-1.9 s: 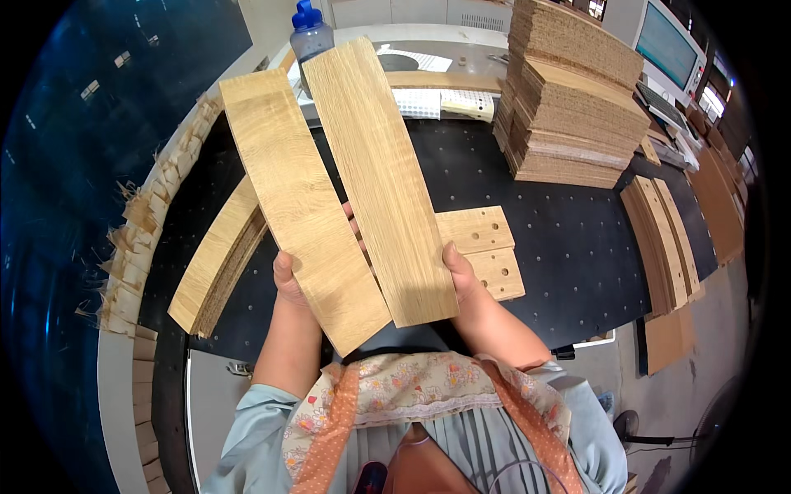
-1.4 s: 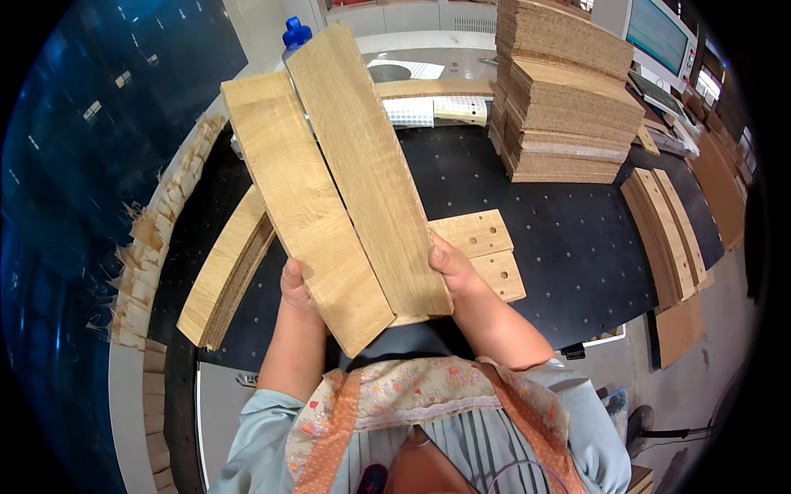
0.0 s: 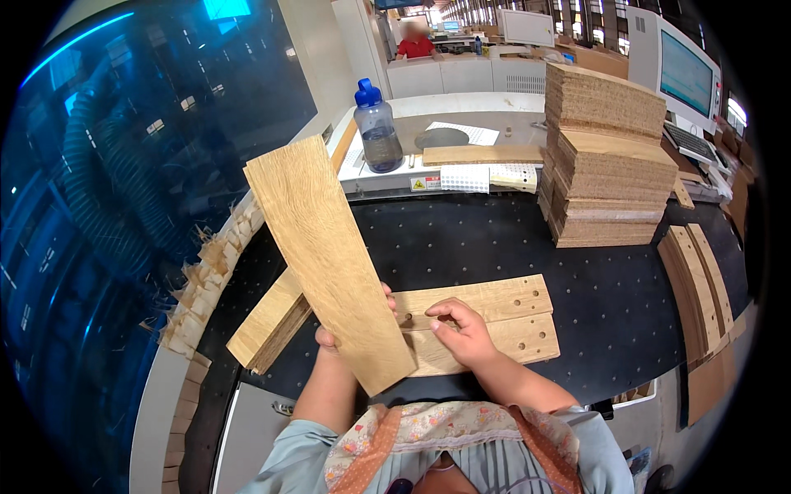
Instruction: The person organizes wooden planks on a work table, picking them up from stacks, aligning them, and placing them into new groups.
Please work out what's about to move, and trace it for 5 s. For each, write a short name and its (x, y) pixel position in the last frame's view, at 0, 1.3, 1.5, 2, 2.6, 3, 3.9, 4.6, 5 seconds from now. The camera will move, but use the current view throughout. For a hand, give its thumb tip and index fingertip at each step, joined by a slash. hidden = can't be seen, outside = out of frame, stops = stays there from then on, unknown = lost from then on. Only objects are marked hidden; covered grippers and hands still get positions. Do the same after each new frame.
plain oak-grain plank: (324, 267) (384, 279) (302, 274) (291, 288) hidden hidden hidden hidden hidden
plain oak-grain plank: (329, 263) (385, 271) (300, 266) (286, 281) (276, 293) stops
plain oak-grain plank: (617, 148) (617, 148) (617, 148) (617, 148) (617, 148) (617, 148) (630, 152) (636, 156) (636, 156)
left hand: (329, 338)/(372, 275) (366, 335)/(350, 273) (305, 312)/(281, 258) (288, 325)/(266, 281) (408, 356)/(397, 315) (411, 355)/(402, 322) unknown
right hand: (433, 325)/(430, 313) (411, 332)/(402, 304) (419, 332)/(411, 306) (414, 338)/(406, 323) (509, 230)/(521, 209) (572, 159)/(597, 141) (591, 168)/(612, 153) (617, 163)/(637, 161) (611, 157)/(608, 164)

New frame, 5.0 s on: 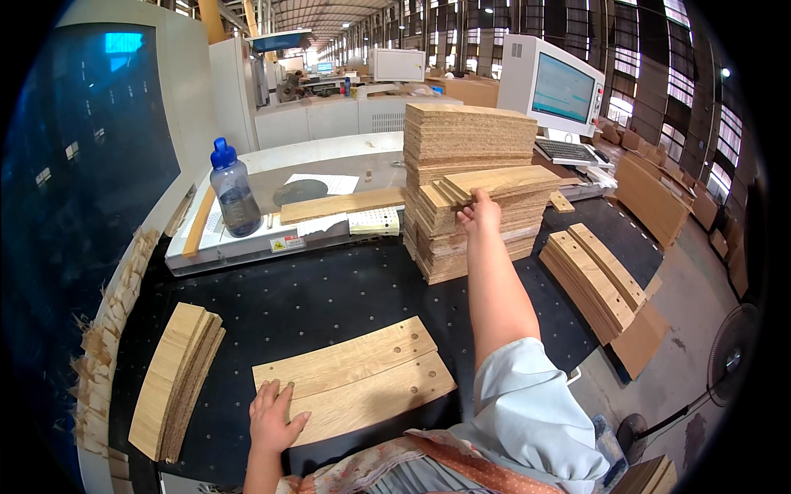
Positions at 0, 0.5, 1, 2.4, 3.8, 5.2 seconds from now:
plain oak-grain plank: (502, 179) (483, 203) (283, 315) (216, 381) (246, 366) (249, 357)
plain oak-grain plank: (502, 188) (487, 211) (293, 313) (284, 316) (296, 330) (323, 323)
left hand: (309, 418)/(290, 390) (303, 416)/(283, 385) (307, 367)/(259, 317) (231, 424)/(255, 344) (237, 382)/(259, 350) (253, 389)/(287, 323)
right hand: (474, 185)/(471, 191) (462, 234)/(471, 216) (362, 399)/(334, 357) (374, 373)/(317, 362) (376, 386)/(318, 375) (349, 332)/(321, 332)

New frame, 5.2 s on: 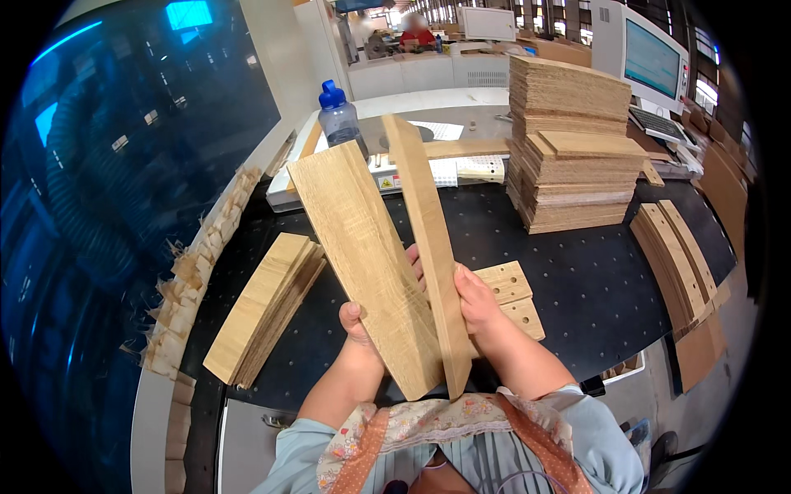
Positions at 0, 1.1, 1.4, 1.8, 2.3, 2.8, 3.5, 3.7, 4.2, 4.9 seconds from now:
plain oak-grain plank: (365, 269) (373, 266) (366, 264) (356, 272) (360, 281) (363, 291) (378, 284) (367, 225) (377, 304) (366, 273)
plain oak-grain plank: (431, 253) (461, 245) (456, 244) (422, 244) (416, 243) (417, 255) (399, 227) (380, 271) (390, 274) (374, 264)
left hand: (359, 305)/(399, 247) (354, 302)/(421, 254) (355, 299)/(401, 246) (338, 300)/(379, 248) (328, 286)/(374, 247) (327, 269)/(370, 243) (348, 286)/(390, 243) (356, 262)/(399, 242) (342, 261)/(388, 223) (358, 281)/(397, 235)
right hand: (456, 264)/(427, 264) (444, 268)/(423, 296) (462, 265)/(442, 293) (450, 259)/(441, 260) (445, 250)/(447, 259) (428, 245)/(438, 249) (456, 242)/(453, 231) (456, 230)/(450, 216) (409, 240)/(405, 236) (426, 284)/(428, 242)

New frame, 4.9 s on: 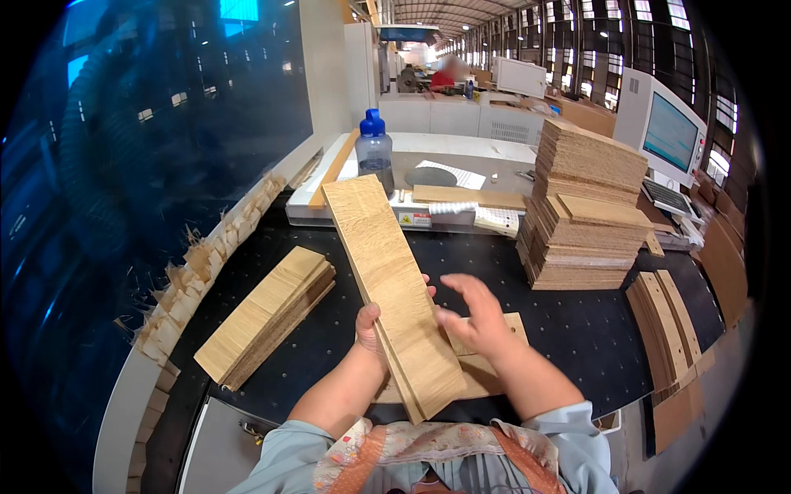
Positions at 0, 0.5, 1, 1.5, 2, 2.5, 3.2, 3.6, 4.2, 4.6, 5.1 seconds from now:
plain oak-grain plank: (384, 300) (376, 282) (386, 274) (386, 328) (386, 341) (326, 289) (257, 293) stops
plain oak-grain plank: (393, 293) (385, 279) (411, 270) (394, 323) (393, 335) (330, 295) (264, 300) stops
oak plank with drilled holes: hidden hidden hidden hidden hidden hidden (298, 228) (298, 228) (411, 242) (390, 253) (399, 262)
oak plank with small holes: hidden hidden hidden hidden hidden hidden hidden (415, 238) (411, 245) (387, 256) (395, 267)
left hand: (378, 306)/(417, 270) (421, 313)/(369, 264) (418, 329)/(361, 264) (404, 354)/(459, 348) (405, 363)/(457, 352) (317, 330)/(303, 266) (263, 329)/(240, 284) (261, 332)/(238, 286) (258, 340)/(234, 293) (256, 345)/(233, 296) (262, 340)/(239, 293)
right hand: (438, 320)/(447, 282) (406, 370)/(403, 290) (440, 363)/(400, 309) (484, 374)/(413, 369) (485, 385)/(415, 388) (547, 301)/(498, 298) (535, 348)/(496, 329) (516, 359)/(482, 339) (463, 254)/(478, 239) (441, 280)/(449, 249) (429, 286)/(419, 252)

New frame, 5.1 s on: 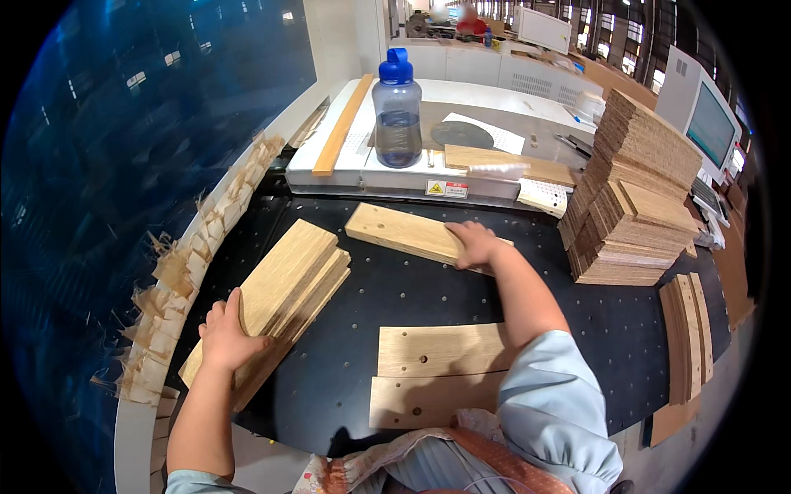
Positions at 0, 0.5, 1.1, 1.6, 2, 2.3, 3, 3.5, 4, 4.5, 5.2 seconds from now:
plain oak-grain plank: (261, 295) (263, 299) (360, 186) (337, 180) (340, 207) (337, 201) (334, 197) (332, 197) (331, 195) (318, 193) (326, 195)
plain oak-grain plank: (269, 303) (267, 297) (344, 200) (349, 200) (344, 229) (346, 222) (345, 211) (339, 209) stops
oak plank with drilled holes: (426, 236) (478, 282) (481, 292) stops
oak plank with small holes: (424, 247) (479, 296) (482, 299) hidden hidden hidden hidden hidden hidden hidden hidden
left hand: (268, 347)/(235, 290) (267, 340)/(234, 284) (327, 233)/(323, 170) (331, 220)/(351, 173) (325, 240)/(343, 202) (326, 232)/(332, 206) (330, 213)/(323, 210) (322, 212)/(317, 202) (319, 212)/(314, 198) (322, 209)/(319, 204) (331, 210)/(327, 202)
right hand: (461, 267)/(450, 225) (478, 287)/(483, 259) (477, 283)/(482, 273) (485, 289)/(497, 277) (484, 289)/(496, 277) (487, 291)/(500, 279) (568, 325)/(576, 314) (587, 436)/(597, 435) stops

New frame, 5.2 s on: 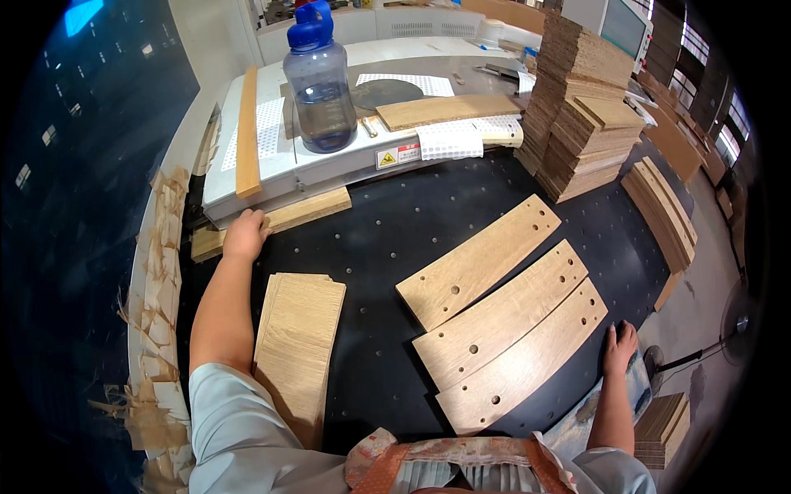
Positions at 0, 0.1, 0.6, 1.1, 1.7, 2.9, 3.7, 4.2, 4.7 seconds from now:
plain oak-grain plank: (272, 220) (273, 220) (281, 218) (288, 216) (349, 244) stops
oak plank with drilled holes: (481, 262) (481, 262) (481, 262) (481, 262) (481, 262) (457, 246) (495, 283) (513, 340) (510, 326)
oak plank with drilled holes: (504, 316) (504, 316) (504, 316) (504, 316) (504, 316) (504, 316) (513, 310) (516, 356) (518, 345)
left hand: (269, 231)/(260, 224) (269, 231)/(260, 223) (269, 231)/(261, 220) (259, 230)/(251, 220) (285, 219)/(282, 190) (384, 311)/(354, 293) (426, 354)/(392, 330) (422, 410)/(395, 387) (429, 415)/(395, 400)
right hand: (614, 329)/(625, 322) (613, 329)/(625, 321) (609, 329)/(622, 321) (602, 328)/(617, 320) (594, 327)/(612, 316) (519, 218)/(515, 207) (560, 252)/(558, 234) (581, 302)/(585, 273) (576, 297)/(575, 268)

